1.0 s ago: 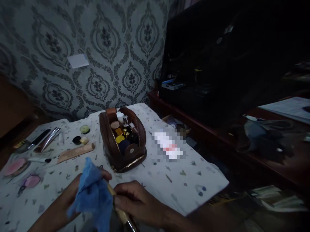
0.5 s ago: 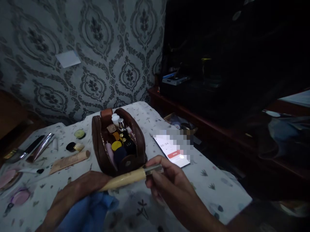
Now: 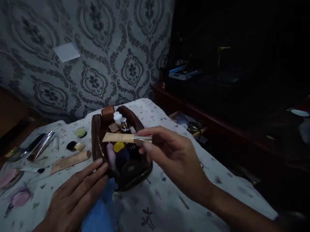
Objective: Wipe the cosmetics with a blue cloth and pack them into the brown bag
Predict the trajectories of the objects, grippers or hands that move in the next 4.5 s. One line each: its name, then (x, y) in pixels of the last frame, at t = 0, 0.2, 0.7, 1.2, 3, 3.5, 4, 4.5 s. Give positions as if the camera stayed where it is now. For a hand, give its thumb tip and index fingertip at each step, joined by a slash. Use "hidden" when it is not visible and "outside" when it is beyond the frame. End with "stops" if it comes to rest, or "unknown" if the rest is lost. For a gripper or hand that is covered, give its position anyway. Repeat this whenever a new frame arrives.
blue cloth: (103, 211) (100, 211) (94, 218) (94, 220) (96, 208) (94, 217) (92, 221) (71, 184)
beige tube with silver cap: (126, 138) (116, 133) (114, 137) (129, 133) hidden hidden hidden hidden
left hand: (91, 208)/(108, 178) (88, 195)/(107, 180) (87, 196)/(104, 183) (86, 196)/(102, 184) (84, 202)/(104, 183) (84, 196)/(103, 184) (83, 197)/(103, 184) (62, 185)/(76, 170)
right hand: (142, 142)/(135, 136) (125, 139)/(117, 131) (125, 136)/(118, 131) (139, 126)/(139, 120) unknown

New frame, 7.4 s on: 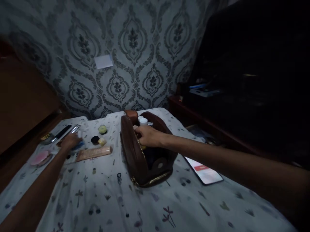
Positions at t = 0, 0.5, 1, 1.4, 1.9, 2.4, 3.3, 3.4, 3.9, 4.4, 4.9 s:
blue cloth: (79, 144) (75, 153) (80, 165) (84, 166) (85, 166) (86, 171) (106, 192) (104, 193) (106, 187) (93, 191) (88, 187)
beige tube with silver cap: (141, 143) (153, 141) (166, 127) (161, 134) (156, 139) (155, 139) (152, 137) stops
white stick tube with pink ring: hidden (84, 138) (94, 147) (98, 148) (100, 148) (104, 151) (109, 176) (106, 180) (107, 211) (91, 230) (81, 227)
left hand: (82, 138)/(78, 139) (83, 142)/(79, 142) (90, 153)/(85, 152) (94, 154)/(89, 153) (95, 155)/(91, 153) (97, 159)/(94, 154) (114, 178)/(112, 163) (112, 178)/(112, 170) (110, 181)/(109, 165) (98, 179)/(102, 163) (95, 172)/(95, 170)
right hand: (139, 141)/(137, 142) (166, 129)/(163, 128) (180, 116)/(180, 118) (168, 124)/(168, 126) (157, 129)/(158, 132) (159, 129)/(155, 128) (110, 183)/(105, 175) (106, 184)/(104, 179) (107, 198)/(106, 198) (107, 197)/(107, 189) (104, 204)/(106, 188)

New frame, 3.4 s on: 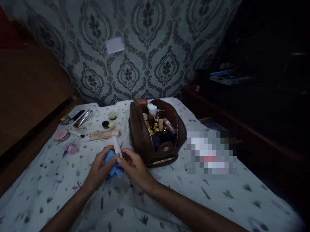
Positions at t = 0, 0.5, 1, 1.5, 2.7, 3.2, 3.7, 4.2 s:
blue cloth: (113, 165) (115, 161) (105, 162) (101, 159) (113, 166) (116, 172) (115, 174) (105, 164)
white stick tube with pink ring: (117, 146) (124, 166) (117, 169) (112, 167) (112, 153) (119, 159) (127, 164) (167, 129)
left hand: (120, 153)/(121, 148) (119, 157)/(118, 144) (109, 153)/(112, 142) (106, 147)/(106, 147) (118, 158)/(116, 148) (121, 165)/(123, 156) (121, 172)/(122, 166) (113, 152)/(111, 151)
right hand: (115, 158)/(114, 155) (116, 170)/(115, 170) (116, 167)/(116, 163) (114, 172)/(115, 162) (119, 166)/(118, 170) (114, 173)/(122, 158) (122, 164)/(119, 164) (171, 127)/(170, 128)

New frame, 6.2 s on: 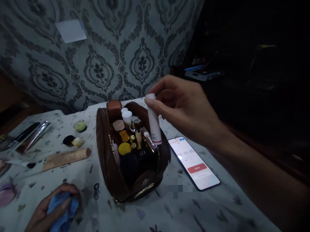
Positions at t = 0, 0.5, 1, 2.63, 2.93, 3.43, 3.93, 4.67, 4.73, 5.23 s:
blue cloth: hidden (62, 218) (63, 219) (73, 133) (53, 191) outside outside outside outside outside
white stick tube with pink ring: (154, 120) (130, 150) hidden (116, 161) stops
green jar with pale green lid: (80, 126) (80, 126) (80, 126) (78, 123) (72, 168) (74, 226) (70, 219) outside (72, 229) outside
right hand: (141, 99)/(148, 100) (118, 128)/(120, 129) (115, 154)/(112, 155) outside outside/(81, 217) outside/(72, 218) outside/(76, 211) outside outside/(58, 228) outside/(64, 230)

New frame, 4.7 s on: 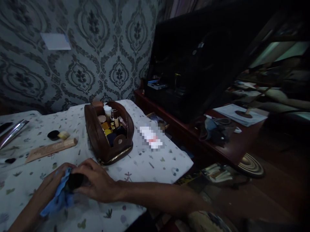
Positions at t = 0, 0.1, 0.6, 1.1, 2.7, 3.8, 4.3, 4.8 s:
blue cloth: (59, 195) (59, 194) (63, 192) (58, 196) (88, 140) (86, 144) (86, 145) (89, 147)
green jar with pale green lid: (75, 181) (74, 179) (73, 178) (64, 177) (125, 118) hidden hidden hidden
left hand: (67, 163)/(75, 168) (65, 163)/(73, 168) (69, 165)/(71, 170) (66, 164)/(69, 174) (91, 143)/(103, 134) (91, 145)/(103, 134) stops
right hand: (65, 198)/(68, 174) (64, 198)/(68, 171) (66, 193)/(72, 171) (65, 189)/(73, 167) (118, 128)/(120, 111) unknown

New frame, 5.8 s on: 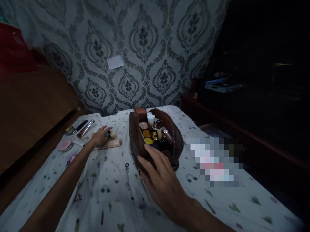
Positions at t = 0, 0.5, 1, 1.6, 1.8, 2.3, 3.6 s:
blue cloth: (108, 134) (106, 133) (101, 168) (110, 169) (109, 171) (106, 170) (109, 174)
small yellow jar: (113, 135) (111, 132) (113, 169) (116, 163) (115, 164) stops
left hand: (107, 136)/(112, 128) (112, 135)/(111, 129) (107, 169)/(112, 160) (112, 167)/(116, 155) (111, 164)/(117, 157) (106, 157)/(112, 158) (112, 170)/(115, 160)
right hand: (145, 167)/(138, 157) (112, 181)/(108, 169) (113, 166)/(112, 166) (114, 167)/(117, 160) (112, 170)/(115, 162) (110, 171)/(114, 161) (114, 164)/(116, 166)

